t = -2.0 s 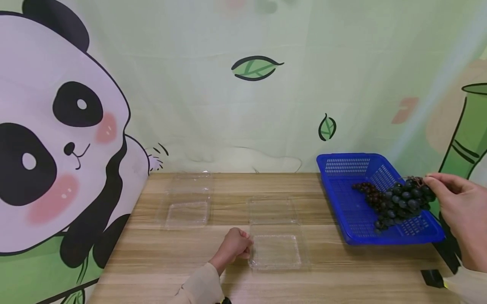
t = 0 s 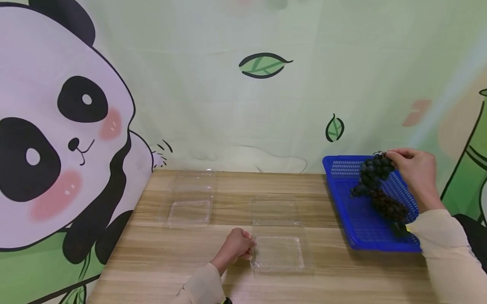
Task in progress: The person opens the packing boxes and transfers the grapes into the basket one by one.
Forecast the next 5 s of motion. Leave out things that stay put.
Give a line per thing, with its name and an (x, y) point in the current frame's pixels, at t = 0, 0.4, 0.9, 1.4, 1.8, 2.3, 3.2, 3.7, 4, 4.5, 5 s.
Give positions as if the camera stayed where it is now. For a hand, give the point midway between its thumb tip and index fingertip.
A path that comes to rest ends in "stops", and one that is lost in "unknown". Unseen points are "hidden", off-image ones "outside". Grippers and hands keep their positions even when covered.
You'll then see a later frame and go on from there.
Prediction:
bunch of black grapes: (374, 173) (366, 167) (358, 162) (354, 164) (354, 169) (354, 173) (354, 187) (355, 193) (354, 197) (352, 200) (353, 203)
right hand: (372, 151) (365, 148) (357, 146) (354, 150) (353, 155) (353, 160) (354, 177) (356, 187) (355, 192) (355, 201) (356, 207)

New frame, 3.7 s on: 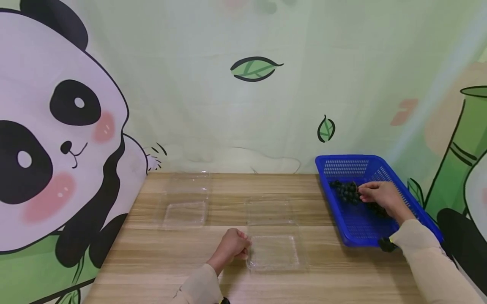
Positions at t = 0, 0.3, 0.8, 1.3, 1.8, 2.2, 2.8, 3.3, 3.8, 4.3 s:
bunch of black grapes: (346, 192) (345, 195) (344, 199) (345, 201) stops
clear plastic clamshell box: (272, 236) (272, 236) (272, 236) (272, 236) (272, 236) (272, 236) (273, 234) (271, 226) (267, 216) (265, 208)
left hand: (246, 236) (246, 236) (247, 236) (246, 237) (247, 236) (247, 236) (249, 234) (246, 224) (244, 216) (241, 208)
right hand: (347, 185) (347, 191) (347, 199) (348, 205) (347, 212) (348, 215) stops

